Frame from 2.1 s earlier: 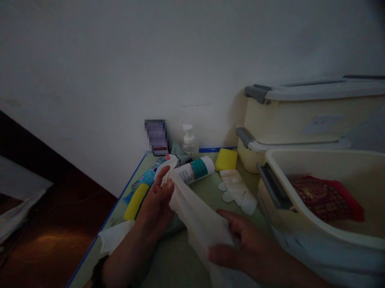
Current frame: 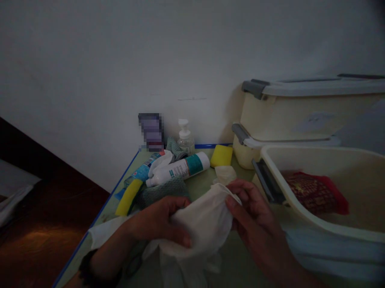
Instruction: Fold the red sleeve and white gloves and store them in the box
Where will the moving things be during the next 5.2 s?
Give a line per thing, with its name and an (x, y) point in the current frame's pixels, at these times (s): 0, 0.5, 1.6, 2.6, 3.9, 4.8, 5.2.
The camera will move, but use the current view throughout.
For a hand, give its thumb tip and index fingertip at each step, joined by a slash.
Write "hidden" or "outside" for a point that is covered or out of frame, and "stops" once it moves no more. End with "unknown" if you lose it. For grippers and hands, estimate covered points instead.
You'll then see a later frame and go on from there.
white latex glove: (200, 230) (189, 234) (203, 253) (208, 248) (201, 247) stops
left hand: (190, 242)/(192, 220) (198, 208)/(195, 204) (197, 209)/(199, 210) (197, 193)/(193, 198) (199, 199)/(193, 199) (199, 207)/(196, 204) (195, 207)/(193, 204)
right hand: (228, 196)/(229, 187) (214, 200)/(213, 198) (213, 208)/(213, 210) (213, 198)/(209, 203) (218, 195)/(211, 199) (222, 199)/(218, 201) (217, 200)/(217, 198)

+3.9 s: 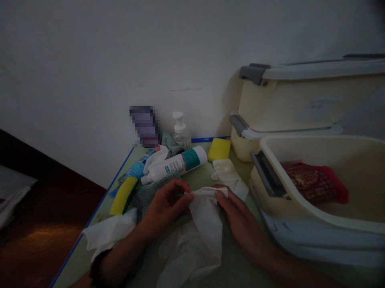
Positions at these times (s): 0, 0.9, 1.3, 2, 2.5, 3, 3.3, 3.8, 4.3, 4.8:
white latex glove: (199, 244) (201, 246) (201, 244) (172, 192) (159, 158) (159, 161) (150, 171) (162, 189) (185, 216) (199, 224)
left hand: (195, 195)/(189, 195) (196, 203)/(193, 200) (192, 204)/(190, 201) (166, 140)/(163, 143) (157, 141)/(150, 140) (157, 143)/(158, 136) (154, 139)/(151, 139) (178, 150)/(175, 152) (194, 169)/(189, 166) (197, 188)/(188, 185)
right hand: (216, 191)/(209, 194) (219, 194)/(216, 196) (215, 196)/(215, 193) (195, 134)/(196, 137) (179, 137)/(177, 134) (179, 135)/(178, 130) (178, 135)/(178, 138) (194, 166)/(187, 169) (212, 180)/(205, 181) (215, 190)/(208, 191)

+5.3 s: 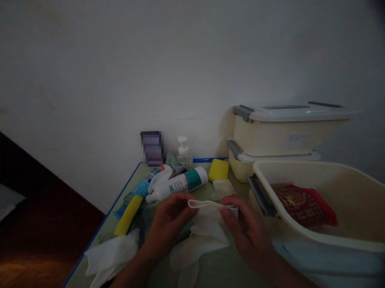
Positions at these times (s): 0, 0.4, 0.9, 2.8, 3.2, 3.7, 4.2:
white latex glove: (203, 236) (208, 241) (219, 235) (193, 228) (205, 221) (216, 232) (211, 229)
left hand: (199, 209)/(195, 208) (191, 207)/(190, 212) (218, 267)/(217, 232) (178, 234)/(180, 196) (183, 210)/(186, 199) (205, 237)/(206, 223) (199, 216)/(191, 215)
right hand: (222, 212)/(217, 210) (221, 214)/(220, 216) (230, 206)/(225, 200) (225, 197)/(221, 192) (226, 205)/(217, 198) (221, 210)/(215, 210) (226, 203)/(227, 196)

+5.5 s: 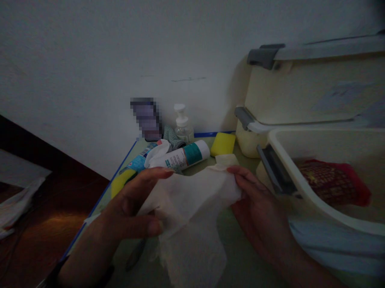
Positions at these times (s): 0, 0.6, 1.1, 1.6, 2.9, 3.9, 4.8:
white latex glove: (192, 220) (203, 232) (193, 226) (198, 222) (195, 226) (196, 225) (191, 223)
left hand: (165, 219)/(170, 173) (198, 216)/(207, 186) (187, 188)/(183, 191) (188, 187)/(190, 196) (189, 200)/(186, 183) (188, 197)/(187, 192) (180, 186)/(180, 175)
right hand: (235, 173)/(231, 170) (221, 195)/(218, 179) (217, 188)/(216, 179) (223, 185)/(224, 177) (219, 192)/(220, 190) (222, 192)/(223, 195) (221, 193)/(222, 189)

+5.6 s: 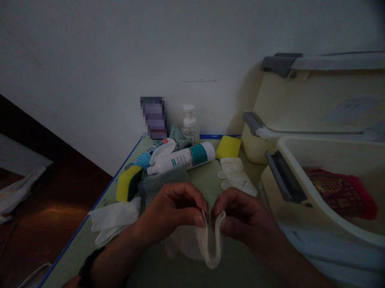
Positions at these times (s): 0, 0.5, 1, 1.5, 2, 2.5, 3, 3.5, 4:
white latex glove: (196, 242) (202, 249) (204, 239) (227, 220) (203, 236) (196, 186) (190, 196) (199, 200) (204, 217)
left hand: (208, 221)/(204, 213) (214, 235)/(204, 218) (206, 199)/(211, 211) (229, 267)/(222, 230) (185, 267)/(199, 231) (188, 211)/(192, 188) (162, 188)/(189, 190) (190, 218)/(199, 184) (188, 226)/(192, 228)
right hand: (217, 228)/(217, 216) (210, 244)/(210, 216) (214, 204)/(218, 202) (247, 174)/(245, 183) (244, 175)/(238, 169) (248, 170)/(242, 166) (237, 173)/(230, 171) (246, 169)/(239, 167) (241, 170)/(233, 167)

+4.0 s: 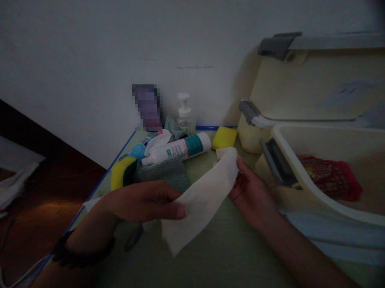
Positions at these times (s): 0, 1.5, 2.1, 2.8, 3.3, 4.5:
white latex glove: (199, 204) (199, 215) (200, 205) (198, 199) (199, 199) (213, 191)
left hand: (182, 211)/(186, 214) (191, 240)/(181, 258) (191, 241)/(184, 239) (186, 215)/(191, 192) (187, 201)/(186, 192) (211, 216)/(218, 212)
right hand: (236, 159)/(228, 156) (238, 157)/(238, 159) (239, 156)/(242, 158) stops

